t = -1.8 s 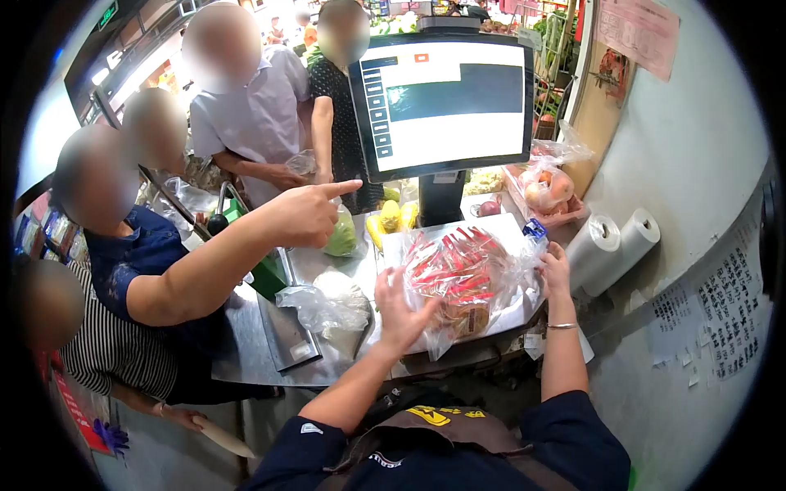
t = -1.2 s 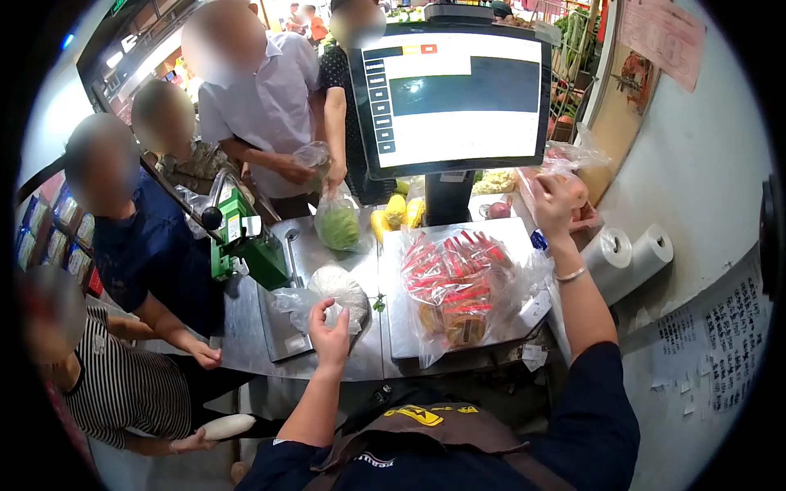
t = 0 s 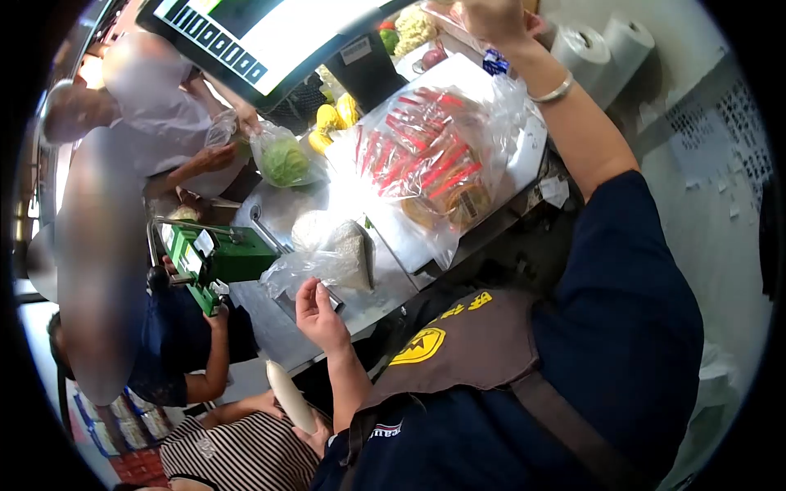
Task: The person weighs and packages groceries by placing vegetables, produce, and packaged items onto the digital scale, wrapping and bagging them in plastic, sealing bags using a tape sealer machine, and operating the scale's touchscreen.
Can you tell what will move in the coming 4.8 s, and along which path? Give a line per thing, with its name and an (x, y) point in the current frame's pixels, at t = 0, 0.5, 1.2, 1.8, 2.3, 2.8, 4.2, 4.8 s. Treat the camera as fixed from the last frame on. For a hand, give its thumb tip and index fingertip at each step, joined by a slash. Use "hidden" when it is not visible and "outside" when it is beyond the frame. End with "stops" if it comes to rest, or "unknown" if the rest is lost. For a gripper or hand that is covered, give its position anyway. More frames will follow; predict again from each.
clear bag of red-wrapped pastries: (424, 157) (424, 157) (437, 145) (430, 146) (422, 146) stops
left hand: (319, 287)/(314, 278) (413, 244)/(406, 226) (450, 185)/(435, 181) (432, 169)/(427, 166) (423, 166)/(423, 166) (434, 165)/(425, 168) (411, 156)/(415, 167) (408, 162)/(412, 166)
right hand: outside (533, 164)/(541, 176) (484, 190)/(484, 189) (478, 183)/(474, 190) (474, 176)/(472, 185) (469, 172)/(468, 176) (453, 203)/(474, 191) (457, 206)/(477, 196)

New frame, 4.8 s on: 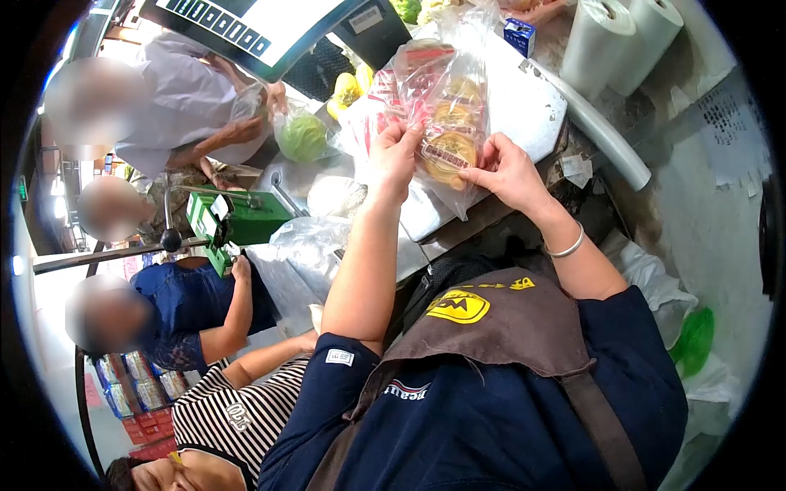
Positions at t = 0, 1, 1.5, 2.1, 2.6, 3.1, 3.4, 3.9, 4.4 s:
left hand: (418, 124)/(424, 129) (372, 220)/(361, 219) (359, 254)/(353, 252) (344, 253)/(342, 252) (341, 263)/(340, 260) (345, 257)/(344, 254) (349, 260)/(346, 256) (355, 256)/(351, 250) (378, 224)/(380, 225)
right hand: (469, 171)/(490, 161) (450, 19)/(459, 14) (348, 21)/(338, 1) (289, 3)/outside outside outside outside (582, 60)/(587, 53) (602, 147)/(598, 129)

